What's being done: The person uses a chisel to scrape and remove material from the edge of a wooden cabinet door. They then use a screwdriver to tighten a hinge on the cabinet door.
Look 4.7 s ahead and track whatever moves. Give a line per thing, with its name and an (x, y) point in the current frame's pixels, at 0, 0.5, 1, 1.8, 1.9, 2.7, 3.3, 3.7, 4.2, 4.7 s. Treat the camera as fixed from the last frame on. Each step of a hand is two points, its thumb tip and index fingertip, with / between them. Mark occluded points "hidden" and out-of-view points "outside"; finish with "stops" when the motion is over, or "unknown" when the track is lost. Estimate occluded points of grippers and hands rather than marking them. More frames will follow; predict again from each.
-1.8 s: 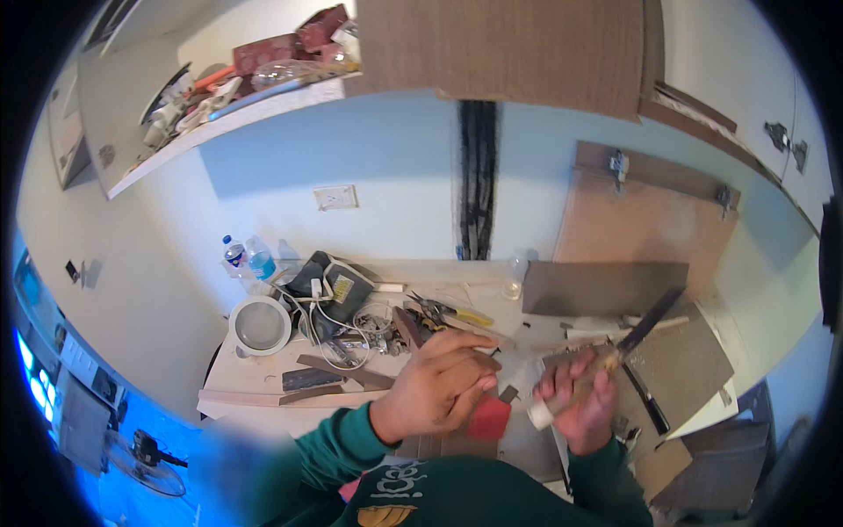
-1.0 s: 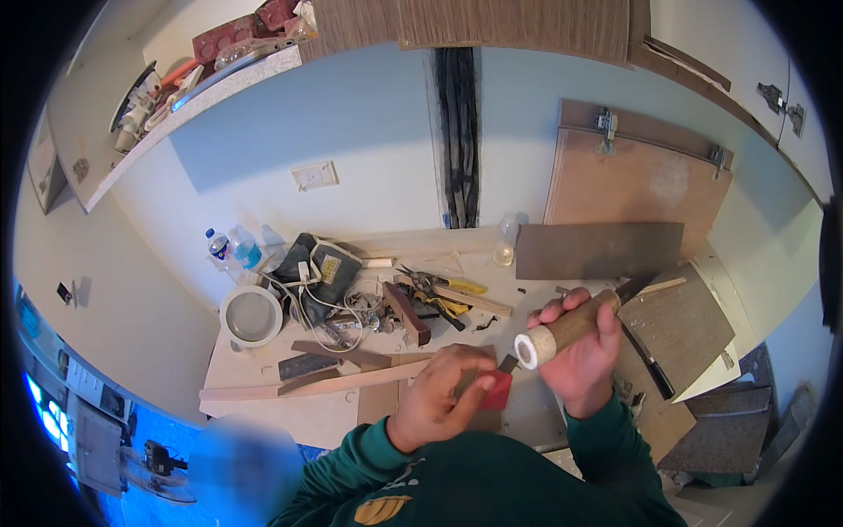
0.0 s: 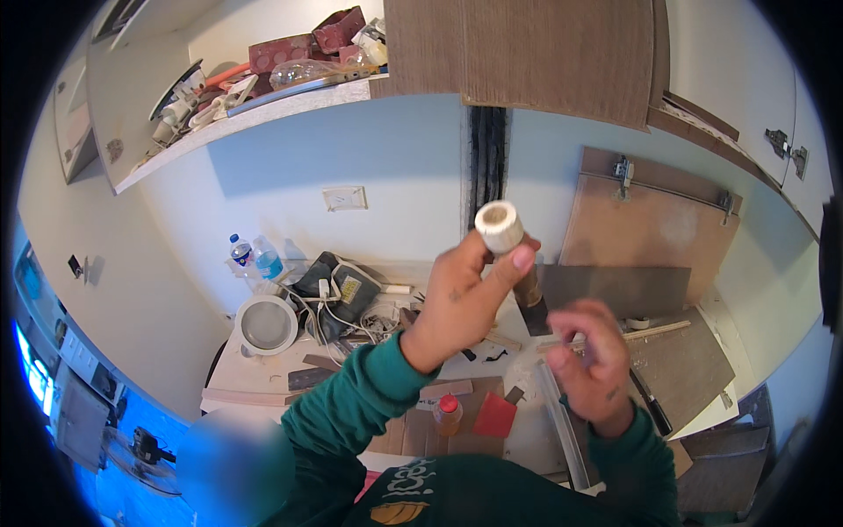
wooden-handled chisel with white cap: (522, 277) (513, 228) (558, 243) (532, 226) (531, 225) (528, 208) (506, 214) (489, 208) (487, 205) (488, 199)
left hand: (524, 252)/(529, 244) (525, 149)/(540, 162) (549, 178)/(530, 177) (550, 155)/(540, 143) (545, 150)/(542, 144) (527, 130)/(546, 138) (498, 134)/(518, 134) (465, 117)/(505, 121) (463, 116)/(504, 125) (462, 119)/(503, 117)
right hand: (545, 362)/(551, 318) (521, 196)/(507, 166) (553, 211)/(535, 165) (572, 135)/(525, 134) (571, 135)/(526, 131) (559, 128)/(527, 125) (528, 130)/(494, 115) (502, 128)/(475, 114) (500, 121)/(473, 110) (500, 123)/(470, 117)

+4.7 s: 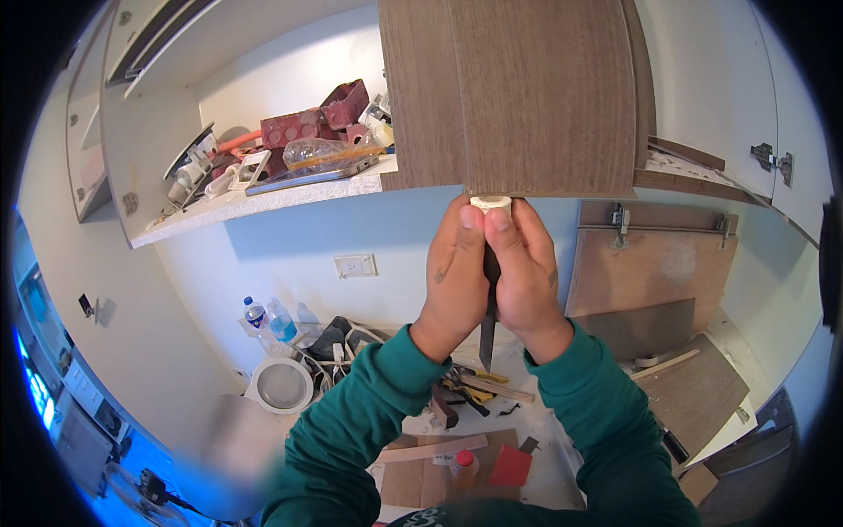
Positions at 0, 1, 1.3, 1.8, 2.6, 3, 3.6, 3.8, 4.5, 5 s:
wooden-handled chisel with white cap: (491, 279) (560, 280) (576, 286) (623, 362) (614, 400) (611, 397) (646, 410) (665, 413) (646, 410) (568, 433)
left hand: (465, 209)/(501, 200) (553, 201)/(571, 212) (568, 220)/(575, 218) (519, 209)/(539, 202) (599, 179)/(642, 116) (585, 166)/(632, 115) (625, 234)/(666, 146) (623, 483)/(654, 437) (544, 482)/(551, 492) (506, 433)/(550, 422)
right hand: (498, 212)/(472, 205) (583, 204)/(552, 197) (596, 213)/(568, 207) (668, 318)/(628, 302) (635, 366)/(610, 354) (632, 363)/(604, 356) (664, 374)/(663, 350) (701, 372)/(693, 353) (730, 399)/(714, 352) (670, 455)/(655, 380)

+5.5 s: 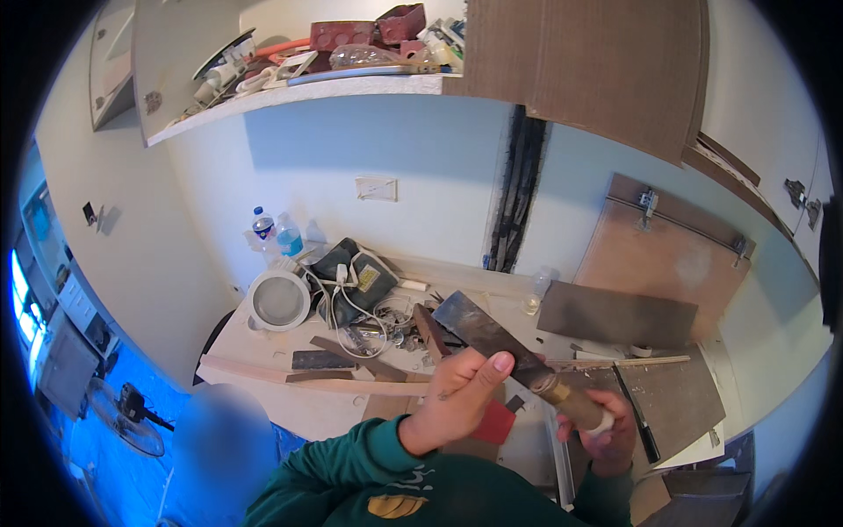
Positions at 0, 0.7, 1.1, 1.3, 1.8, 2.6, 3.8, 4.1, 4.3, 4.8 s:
wooden-handled chisel with white cap: (540, 378) (524, 392) (526, 394) (538, 393) (653, 352) (713, 269) (715, 222) (706, 211) (721, 222) (721, 223)
left hand: (507, 353)/(536, 352) (515, 384)/(528, 382) (521, 387)/(533, 377) (511, 398)/(522, 381) (454, 416)/(465, 406) (434, 412)/(439, 419) (412, 398)/(418, 393) (414, 395)/(420, 390) (385, 394)/(390, 389) (383, 392)/(388, 387)
right hand: (603, 441)/(587, 392) (519, 425)/(515, 391) (513, 421)/(507, 404) (531, 416)/(523, 402) (656, 353)/(641, 347) (709, 253)/(705, 275) (709, 218)/(719, 244) (702, 209)/(716, 235) (711, 215)/(725, 245) (714, 216)/(726, 245)

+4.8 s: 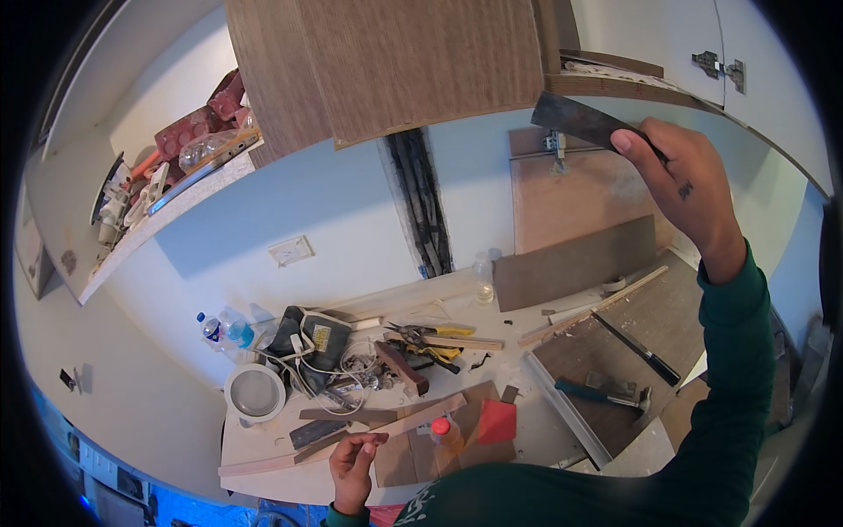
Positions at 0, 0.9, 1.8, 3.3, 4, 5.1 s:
wooden-handled chisel with white cap: (632, 140) (633, 143) (613, 142) (614, 137) (632, 133) (607, 131)
left hand: (371, 445)/(374, 438) (377, 439)/(380, 430) (378, 435)/(378, 425) (360, 432)/(360, 423) (348, 430)/(349, 421) (332, 422)/(333, 413)
right hand: (619, 138)/(649, 161) (620, 142)/(655, 164) (605, 141)/(640, 159) (608, 140)/(646, 158) (616, 135)/(650, 160) (600, 131)/(638, 154)

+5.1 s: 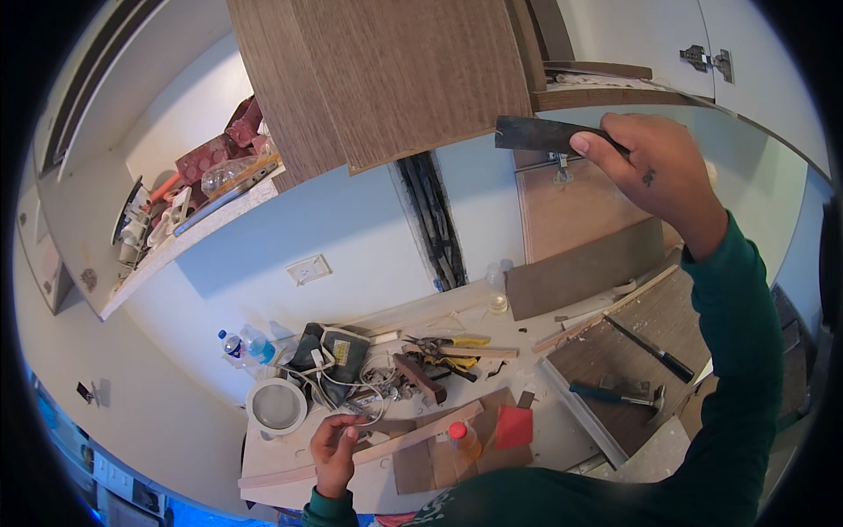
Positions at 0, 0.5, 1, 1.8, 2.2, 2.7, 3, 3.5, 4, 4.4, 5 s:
wooden-handled chisel with white cap: (595, 140) (587, 148) (561, 162) (598, 144) (594, 144) (610, 147) (603, 146) (586, 144) (580, 153) (580, 156) (542, 155)
left hand: (353, 429)/(354, 420) (357, 429)/(357, 418) (353, 434)/(353, 423) (352, 430)/(350, 420) (364, 427)/(363, 415) (359, 429)/(358, 417) (361, 428)/(361, 414) (361, 428)/(360, 415) (368, 425)/(370, 412) stops
right hand: (588, 141)/(627, 158) (575, 149)/(617, 163) (551, 166)/(594, 174) (586, 147)/(623, 165) (583, 146)/(622, 167) (589, 146)/(627, 168) (587, 146)/(626, 167) (574, 145)/(617, 167) (567, 153)/(608, 170) (567, 158)/(605, 174) (535, 156)/(578, 171)

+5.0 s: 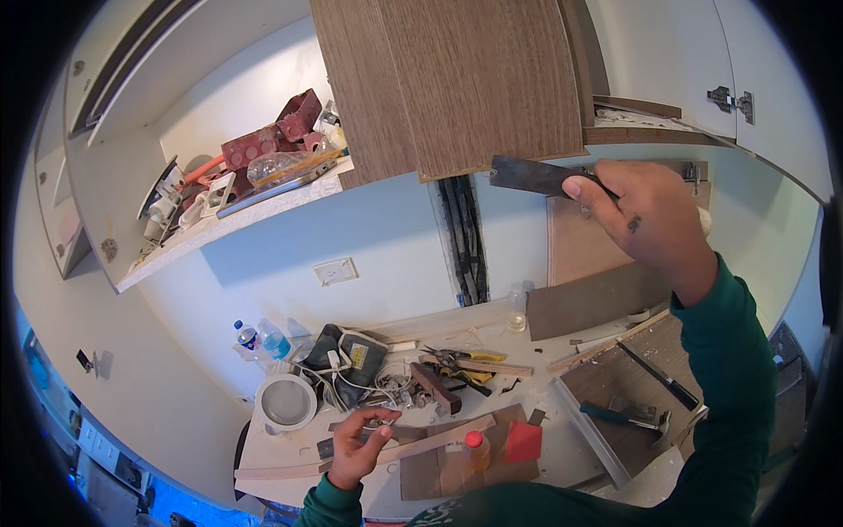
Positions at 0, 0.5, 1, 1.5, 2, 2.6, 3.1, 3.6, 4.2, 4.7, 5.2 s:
wooden-handled chisel with white cap: (587, 183) (572, 186) (587, 185) (635, 187) (612, 181) (613, 180) (597, 182) (609, 183) (609, 189) (497, 316) (577, 381)
left hand: (387, 428)/(388, 414) (387, 433)/(388, 418) (392, 432)/(394, 419) (392, 428)/(393, 415) (396, 426)/(399, 413) (396, 424)/(399, 411) (399, 426)/(402, 412) (389, 425)/(391, 412) (399, 426)/(402, 412) (444, 377)/(469, 371) (576, 360)/(583, 340)
right hand: (583, 184)/(616, 201) (561, 189)/(598, 204) (580, 188)/(612, 206) (618, 184)/(647, 208) (603, 184)/(637, 204) (596, 181)/(629, 201) (589, 186)/(624, 207) (589, 185)/(621, 207) (588, 189)/(618, 210) (485, 322)/(512, 320) (554, 418)/(555, 408)

